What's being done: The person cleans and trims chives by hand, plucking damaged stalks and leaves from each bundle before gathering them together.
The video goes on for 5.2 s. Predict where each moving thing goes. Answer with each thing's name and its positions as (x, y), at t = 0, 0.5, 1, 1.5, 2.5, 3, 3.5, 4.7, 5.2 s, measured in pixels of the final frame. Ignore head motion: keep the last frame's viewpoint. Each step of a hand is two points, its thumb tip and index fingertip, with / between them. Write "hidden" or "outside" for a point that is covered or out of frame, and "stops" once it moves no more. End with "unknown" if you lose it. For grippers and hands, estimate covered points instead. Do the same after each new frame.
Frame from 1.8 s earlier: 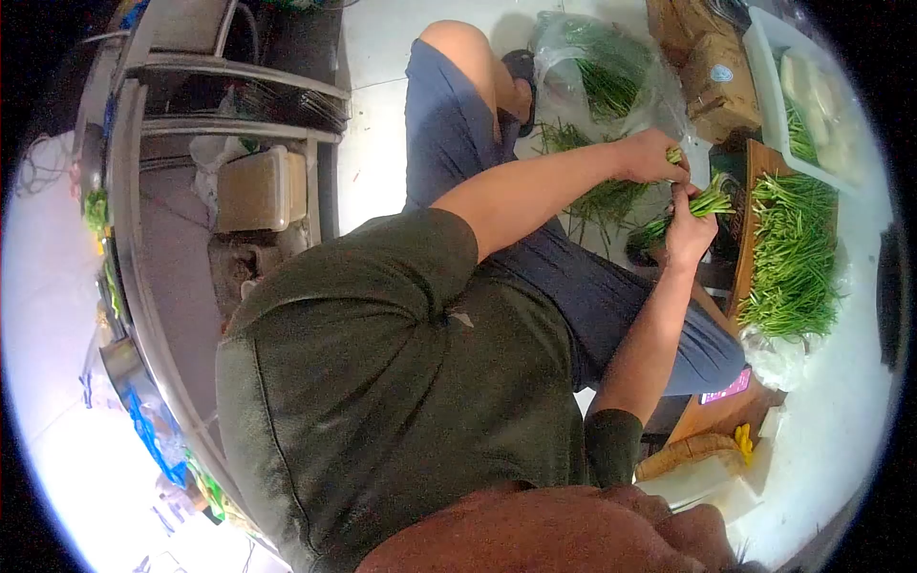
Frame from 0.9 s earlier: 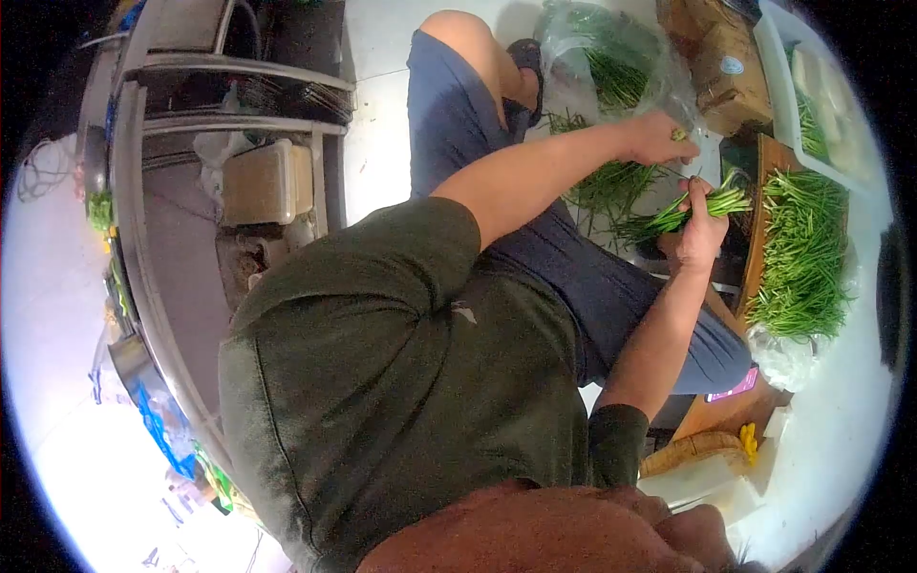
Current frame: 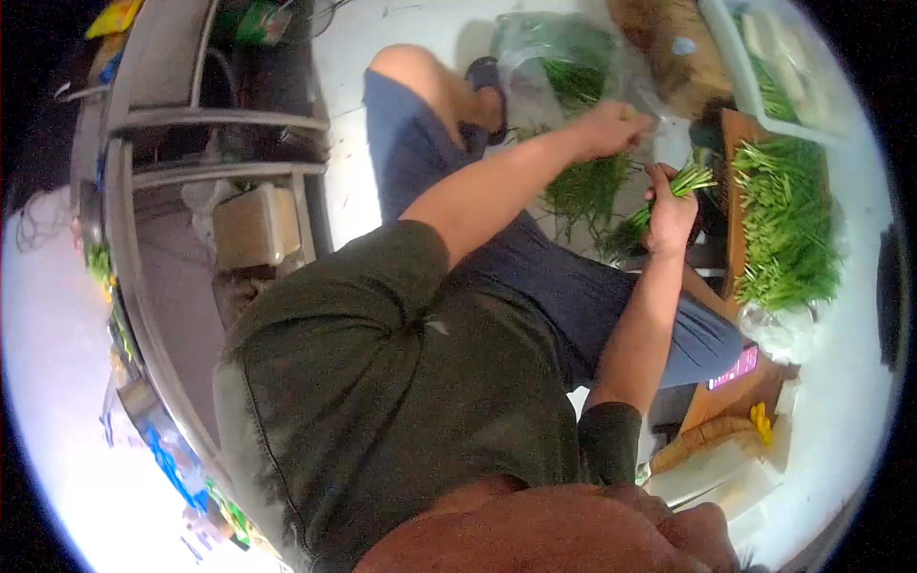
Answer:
large bundle of chives: (668, 193) (705, 224) (693, 212) (676, 201) (633, 185) (661, 196) (641, 188) stops
small bunch of chives: (619, 140) (636, 127) hidden (823, 244) hidden hidden hidden hidden hidden
small bunch of chives: hidden hidden hidden hidden hidden (611, 121) (621, 152) stops
left hand: (648, 127)/(638, 138) (676, 102)/(664, 120) unknown
right hand: (654, 170)/(655, 168) (691, 197)/(687, 197) (678, 202)/(671, 203) (660, 197)/(655, 197) (626, 166)/(625, 149) (706, 175)/(699, 181) (627, 159)/(632, 156) (627, 164)/(630, 164) (623, 167)/(626, 167)

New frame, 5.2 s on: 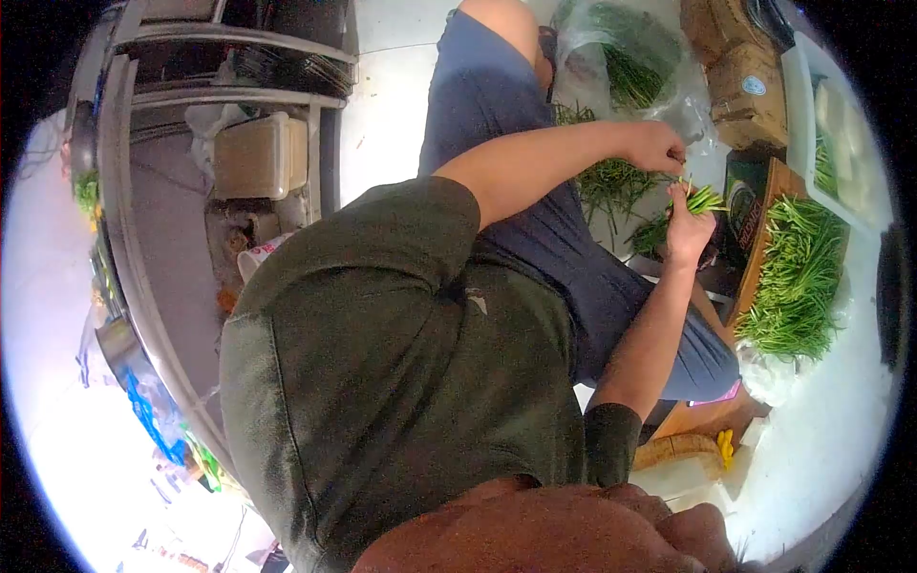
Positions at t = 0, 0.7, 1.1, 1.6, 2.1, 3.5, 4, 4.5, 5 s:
small bunch of chives: (673, 166) (676, 166) (673, 163) (654, 144) (641, 147) (687, 176) (673, 154) (678, 169) (673, 174)
left hand: (677, 176)/(676, 164) (683, 174)/(679, 165) (682, 173)/(675, 170) (668, 152)/(658, 147) (645, 154)/(636, 143) (703, 192)/(694, 186) (697, 156)/(692, 162) (690, 185)/(684, 180) (683, 194)/(676, 193)
right hand: (676, 186)/(677, 185) (675, 181)/(674, 180) (675, 185)/(674, 184) (681, 187)/(678, 182) (691, 187)/(687, 184) (697, 193)/(696, 189) (689, 190)/(688, 185) (676, 189)/(678, 181) (667, 193)/(665, 186)

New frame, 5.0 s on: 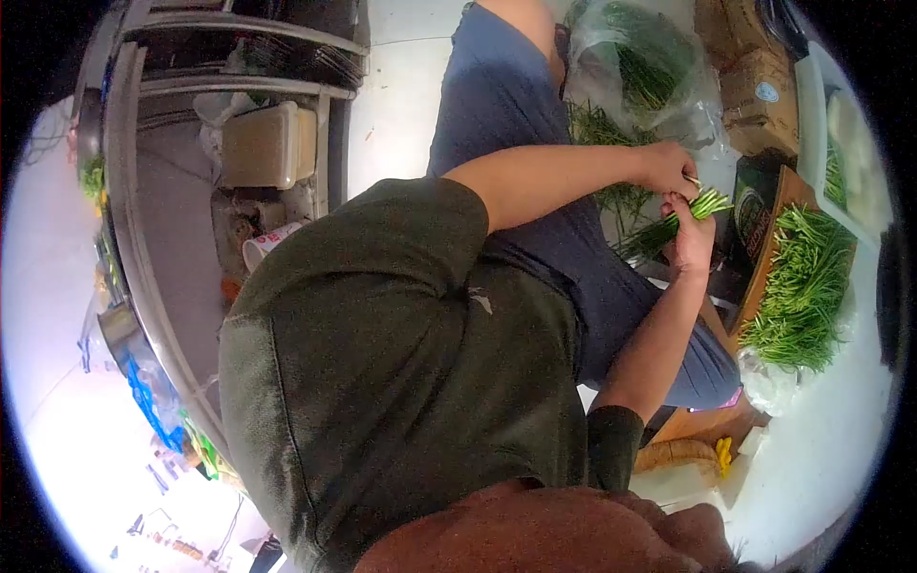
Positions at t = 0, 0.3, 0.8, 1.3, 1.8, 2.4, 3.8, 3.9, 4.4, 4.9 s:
small bunch of chives: (683, 178) (681, 163) (682, 161) (677, 167) (661, 134) (671, 154) (679, 162) (680, 167) (678, 156) (678, 156)
left hand: (693, 198)/(686, 197) (690, 175)/(683, 171) (693, 174)/(684, 171) (683, 185)/(677, 174) (681, 147)/(667, 135) (691, 178)/(684, 167) (697, 173)/(691, 170) (698, 183)/(693, 179) (695, 172)/(690, 173) (690, 171)/(680, 156)
right hand: (677, 196)/(675, 189) (697, 195)/(694, 193) (686, 191)/(688, 185) (684, 188)/(687, 187) (690, 192)/(692, 190) (685, 187)/(687, 184) (678, 189)/(680, 183) (676, 190)/(678, 186) (695, 188)/(691, 185) (701, 191)/(701, 189)

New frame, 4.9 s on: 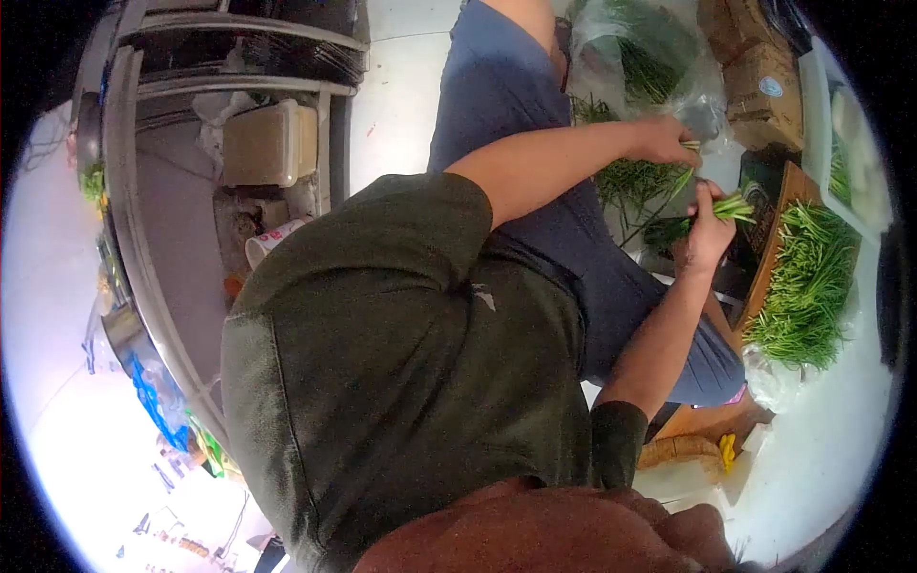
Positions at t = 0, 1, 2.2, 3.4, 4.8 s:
small bunch of chives: (682, 150) (673, 131) (683, 177) (684, 155) (685, 157)
left hand: (694, 166)/(684, 150) (691, 147)/(678, 134) (692, 199)/(679, 188) (700, 172)/(694, 167) (704, 171)/(697, 174)

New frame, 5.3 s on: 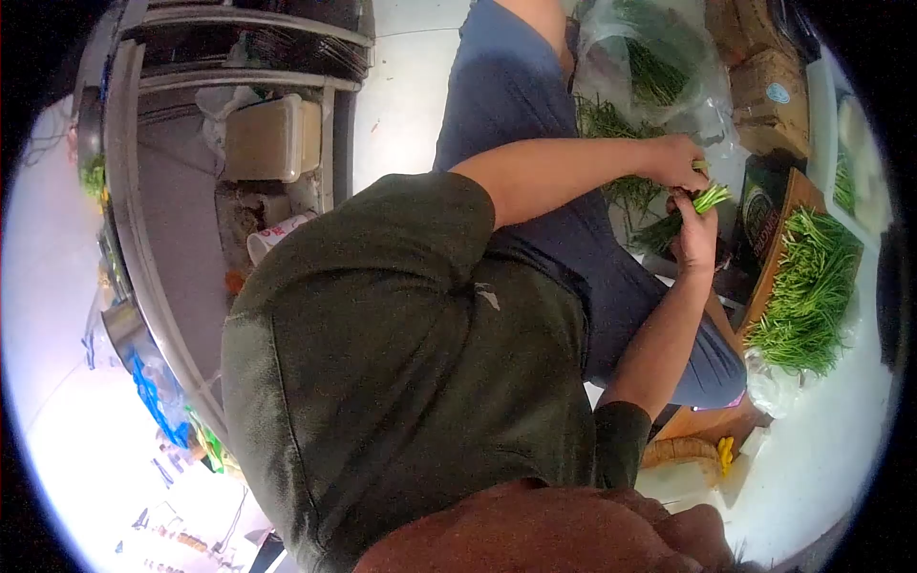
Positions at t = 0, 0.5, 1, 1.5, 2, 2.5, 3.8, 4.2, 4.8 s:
large bundle of chives: (691, 209) (704, 218) (700, 204) (698, 204) (699, 206) (702, 207) (692, 206) (708, 218) (701, 205)
small bunch of chives: (691, 166) (683, 136) (688, 148) (683, 151) (684, 149) (684, 146) (687, 153) (685, 139) (684, 145)
left hand: (701, 187)/(697, 180) (704, 156)/(692, 148) (704, 171)/(697, 159) (694, 178)/(689, 161) (699, 178)/(695, 164) (700, 165)/(696, 156) (706, 174)/(695, 178) (705, 157)/(691, 149) (697, 163)/(687, 151)
right hand: (682, 190)/(683, 186) (722, 196)/(714, 190) (688, 178)/(691, 182) (686, 182)/(688, 183) (687, 182)/(692, 181) (694, 186)/(691, 181) (706, 183)/(695, 184) (718, 193)/(715, 189) (691, 186)/(693, 184)

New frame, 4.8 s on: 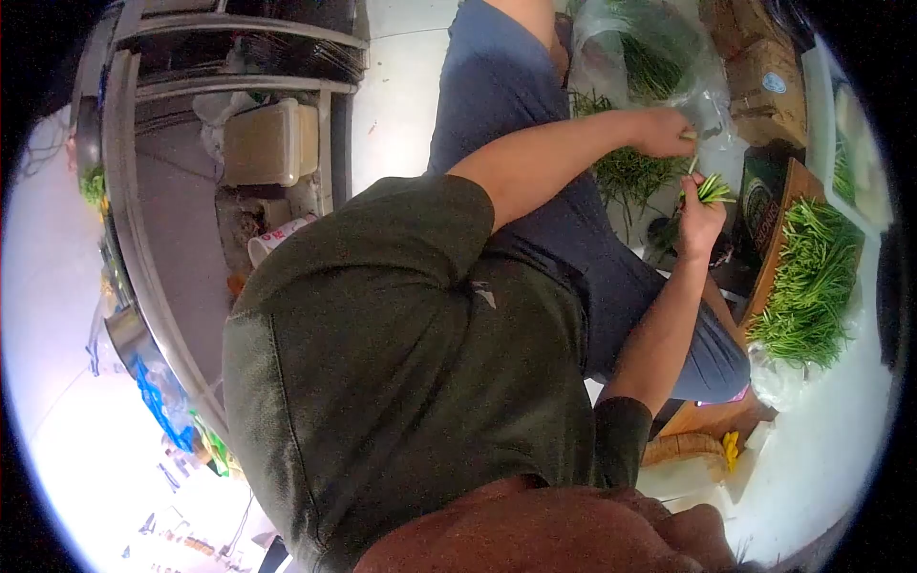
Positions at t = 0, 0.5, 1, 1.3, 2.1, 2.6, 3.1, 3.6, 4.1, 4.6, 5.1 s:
small bunch of chives: (681, 138) (684, 144) (683, 136) (681, 144) (679, 140) (679, 143) (676, 119) (678, 141) (677, 140) (680, 139) (676, 147)
left hand: (694, 155)/(684, 144) (700, 170)/(695, 157) (700, 154)/(693, 147) (705, 164)/(684, 165) (697, 168)/(688, 158) (685, 171)/(688, 157) (694, 145)/(682, 127) (687, 168)/(688, 156) (693, 167)/(687, 155) (701, 161)/(689, 151) (693, 163)/(679, 146)
right hand: (689, 178)/(690, 177) (692, 178)/(692, 176) (699, 181)/(694, 178) (698, 179)/(694, 175) (708, 186)/(709, 186) (695, 175)/(697, 173) (689, 187)/(690, 174) (693, 184)/(690, 166) (691, 187)/(688, 173) (703, 180)/(698, 176) (703, 179)/(699, 176)

